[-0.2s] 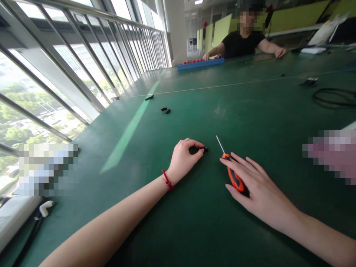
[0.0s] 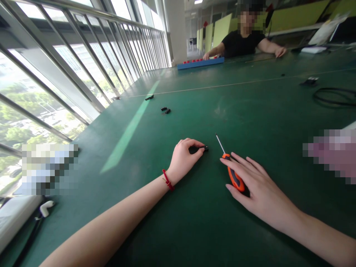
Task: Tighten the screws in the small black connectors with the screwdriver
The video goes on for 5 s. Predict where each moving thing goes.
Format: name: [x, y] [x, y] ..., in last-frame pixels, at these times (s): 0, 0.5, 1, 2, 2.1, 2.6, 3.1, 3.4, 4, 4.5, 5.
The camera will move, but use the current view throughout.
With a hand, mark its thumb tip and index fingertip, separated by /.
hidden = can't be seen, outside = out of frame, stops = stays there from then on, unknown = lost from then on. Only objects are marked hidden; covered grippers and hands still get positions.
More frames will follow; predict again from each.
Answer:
orange and black screwdriver: [231, 168] [242, 164] [238, 161] [245, 159] [244, 158] [243, 159] [242, 160] [239, 164] stops
small black connector: [199, 149] [220, 163] [220, 173] [207, 157] [205, 156] [200, 153] [97, 149] [97, 153] stops
left hand: [202, 149]/[205, 148] [221, 165]/[222, 163] [227, 176]/[228, 174] [208, 158]/[208, 158] [207, 158]/[206, 159] [201, 155]/[202, 156] [105, 151]/[102, 150] [103, 155]/[98, 155] [93, 156]/[90, 154] stops
right hand: [229, 183]/[220, 160] [234, 175]/[229, 164] [232, 176]/[232, 175] [235, 175]/[235, 163] [235, 175]/[235, 163] [235, 175]/[234, 164] [233, 178]/[231, 160] [233, 181]/[225, 162] stops

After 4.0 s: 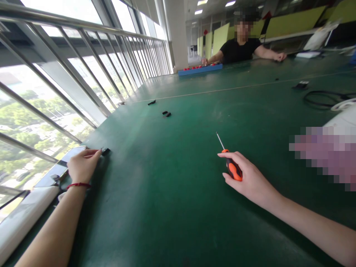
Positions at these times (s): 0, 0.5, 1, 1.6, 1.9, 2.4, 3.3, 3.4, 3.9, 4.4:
orange and black screwdriver: [229, 159] [229, 159] [228, 159] [232, 158] [241, 160] [258, 146] [228, 174] [226, 174] [231, 179] [229, 179]
small black connector: [105, 152] [105, 151] [106, 152] [123, 144] [169, 156] [200, 178] [201, 181] [200, 181] [205, 185] [205, 185]
left hand: [102, 154]/[99, 152] [103, 153]/[100, 153] [104, 154]/[101, 153] [125, 148]/[124, 145] [169, 160]/[172, 155] [202, 180]/[205, 177] [205, 187]/[207, 182] [205, 187]/[207, 182] [208, 192]/[211, 187] [210, 192]/[212, 186]
right hand: [225, 174]/[218, 158] [224, 174]/[218, 159] [224, 175]/[218, 159] [230, 163]/[223, 157] [235, 169]/[237, 159] [254, 132]/[264, 139] [213, 163]/[229, 167] [212, 163]/[227, 167] [219, 163]/[234, 170] [216, 164]/[231, 169]

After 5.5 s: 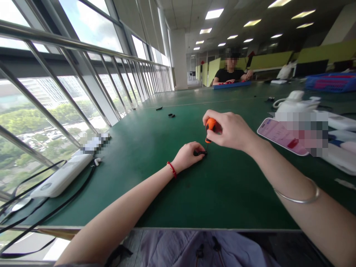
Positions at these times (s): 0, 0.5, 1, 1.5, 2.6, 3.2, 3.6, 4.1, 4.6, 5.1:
orange and black screwdriver: [210, 133] [221, 137] [221, 142] [222, 142] [221, 144] [221, 143] [221, 142] [221, 138] [223, 144] [219, 140]
right hand: [207, 131]/[206, 127] [216, 136]/[218, 128] [210, 138]/[217, 132] [212, 136]/[218, 136] [214, 137]/[215, 133] [215, 137]/[216, 138] [216, 138]/[214, 134] [216, 138]/[216, 127] [214, 137]/[215, 135] [215, 138]/[213, 131]

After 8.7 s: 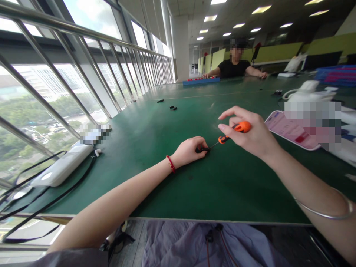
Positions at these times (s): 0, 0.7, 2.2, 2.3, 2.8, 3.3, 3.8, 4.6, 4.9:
left hand: [205, 153]/[206, 151] [205, 153]/[206, 151] [204, 152]/[209, 149] [206, 151]/[207, 150] [205, 151]/[205, 150] [205, 152]/[205, 151] [205, 152]/[205, 151] [202, 146]/[203, 145] [201, 146]/[203, 145]
right hand: [219, 128]/[220, 124] [220, 128]/[221, 122] [224, 124]/[229, 132] [225, 123]/[230, 132] [222, 126]/[227, 134] [220, 128]/[225, 125] [219, 128]/[221, 127] [217, 130]/[219, 127] [215, 129]/[219, 127]

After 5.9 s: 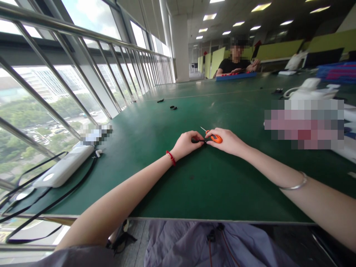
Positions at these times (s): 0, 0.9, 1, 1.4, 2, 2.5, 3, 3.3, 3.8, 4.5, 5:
orange and black screwdriver: [211, 136] [211, 136] [211, 136] [219, 129] [215, 135] [215, 135] [214, 135] [215, 135] [214, 135] [223, 124] [232, 123]
small black connector: [200, 140] [201, 140] [201, 140] [200, 144] [146, 122] [118, 136] [118, 136] [118, 136] [118, 136] [195, 135] [208, 146]
left hand: [203, 143]/[203, 142] [204, 142]/[204, 142] [204, 142]/[203, 142] [203, 146]/[203, 146] [149, 126]/[148, 125] [119, 138]/[117, 136] [117, 137]/[115, 136] [118, 138]/[116, 136] [119, 138]/[117, 136] [194, 137]/[195, 135] [210, 149]/[212, 147]
right hand: [208, 143]/[206, 139] [208, 142]/[207, 140] [208, 142]/[207, 140] [215, 136]/[212, 134] [215, 143]/[211, 140] [215, 143]/[211, 141] [215, 144]/[211, 141] [215, 144]/[211, 141] [214, 144]/[211, 141] [220, 126]/[221, 123] [227, 114]/[235, 121]

